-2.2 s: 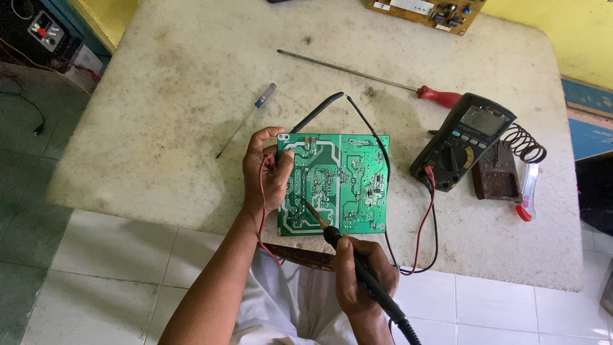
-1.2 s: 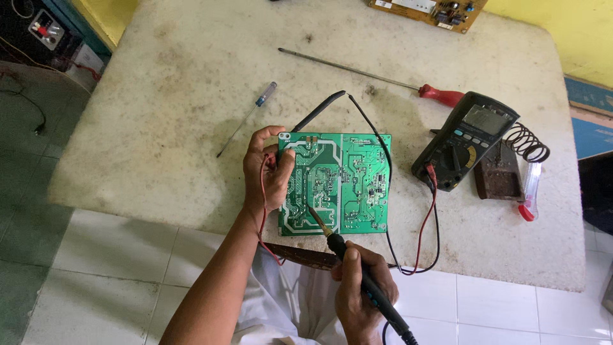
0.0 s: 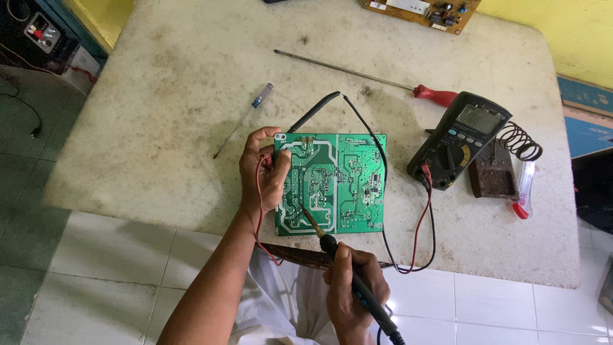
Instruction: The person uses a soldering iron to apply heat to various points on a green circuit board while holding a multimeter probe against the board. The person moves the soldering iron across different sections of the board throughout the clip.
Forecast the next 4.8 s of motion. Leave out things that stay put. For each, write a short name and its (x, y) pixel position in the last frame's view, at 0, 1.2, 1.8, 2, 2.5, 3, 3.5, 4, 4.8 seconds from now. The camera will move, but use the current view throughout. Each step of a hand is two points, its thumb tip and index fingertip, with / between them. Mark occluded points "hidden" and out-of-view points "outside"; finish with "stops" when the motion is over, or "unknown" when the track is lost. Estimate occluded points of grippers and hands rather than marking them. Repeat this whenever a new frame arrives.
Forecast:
black soldering iron: (354, 280) (355, 282) (355, 282) (355, 282) (354, 282) (351, 301) stops
right hand: (346, 247)/(340, 255) (345, 253)/(341, 251) (344, 251)/(340, 252) (344, 252)/(339, 253) (344, 252)/(340, 252) (342, 278)/(340, 271) (341, 275)/(339, 267) stops

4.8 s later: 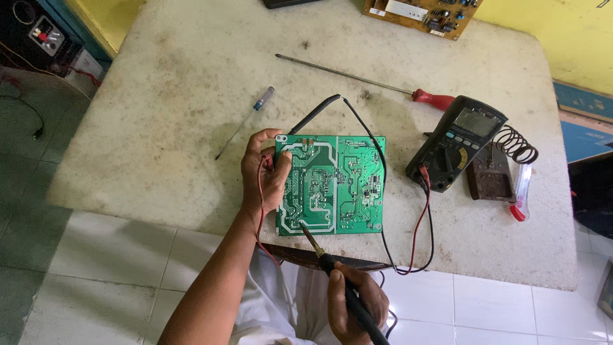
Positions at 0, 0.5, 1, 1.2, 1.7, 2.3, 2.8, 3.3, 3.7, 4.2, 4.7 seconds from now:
black soldering iron: (350, 299) (378, 285) (395, 210) (396, 215) (397, 216) (401, 221) stops
right hand: (338, 275)/(338, 269) (376, 283)/(381, 259) (376, 198)/(380, 195) (367, 209)/(381, 200) (380, 205)/(384, 200) (389, 213)/(406, 205) (391, 215)/(407, 207) stops

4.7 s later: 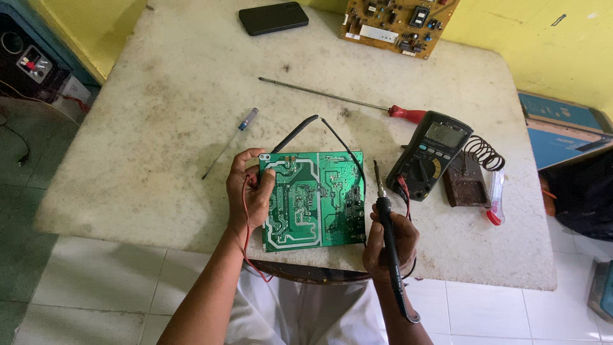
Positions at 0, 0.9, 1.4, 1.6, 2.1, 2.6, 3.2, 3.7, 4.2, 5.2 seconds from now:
black soldering iron: (387, 230) (386, 229) (396, 228) (384, 228) (387, 235) (411, 223) (395, 224) (394, 217) stops
right hand: (376, 224)/(392, 217) (376, 224)/(390, 217) (391, 228)/(401, 212) (368, 226)/(380, 212) (380, 226)/(372, 222) (401, 206)/(398, 203) (372, 210)/(377, 202) (371, 203)/(373, 198) (368, 194)/(370, 191) (371, 195)/(372, 197)

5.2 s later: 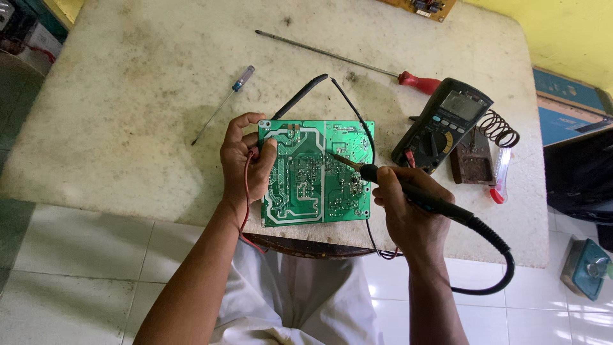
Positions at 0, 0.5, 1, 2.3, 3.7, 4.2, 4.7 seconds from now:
black soldering iron: (404, 190) (402, 194) (402, 194) (385, 207) stops
red multimeter probe: (254, 152) (253, 152) (253, 152) (303, 142) stops
left hand: (270, 142)/(263, 119) (270, 141)/(262, 119) (268, 142)/(261, 120) (320, 146)/(318, 130) (324, 147)/(315, 146) stops
right hand: (382, 168)/(382, 170) (379, 171)/(379, 173) (380, 171)/(379, 173) (373, 201)/(377, 189) stops

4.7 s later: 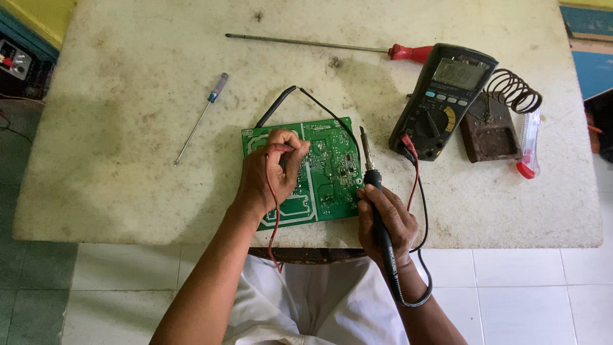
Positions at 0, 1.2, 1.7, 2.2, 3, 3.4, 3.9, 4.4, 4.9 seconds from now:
black soldering iron: (377, 208) (377, 208) (375, 208) (376, 208) (375, 208) (375, 209) (375, 209) (400, 196) (392, 136)
right hand: (363, 201)/(362, 188) (363, 201)/(362, 188) (362, 202)/(363, 189) (361, 202)/(362, 188) (361, 201)/(362, 189) (361, 201)/(362, 188) (363, 202)/(362, 189) (384, 188)/(396, 170) (360, 127)/(363, 133)

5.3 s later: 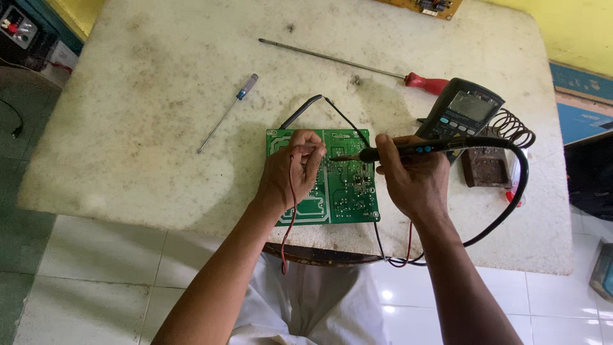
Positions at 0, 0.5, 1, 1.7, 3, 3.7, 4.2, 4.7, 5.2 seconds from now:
black soldering iron: (404, 150) (399, 148) (397, 154) (396, 160) (396, 212) stops
red multimeter probe: (306, 149) (305, 150) (306, 150) (305, 150) (321, 149) (319, 148) (326, 153) stops
left hand: (325, 150)/(318, 144) (324, 151)/(319, 145) (325, 150)/(319, 145) (325, 150)/(319, 145) (340, 153)/(332, 152) (340, 153)/(333, 153) (346, 154)/(339, 158) stops
right hand: (381, 135)/(380, 148) (377, 132)/(379, 150) (368, 140)/(368, 156) (370, 144)/(367, 159) (388, 195)/(392, 192) (387, 197)/(391, 194) (388, 197)/(392, 194) (387, 198)/(390, 195) (390, 196)/(394, 190)

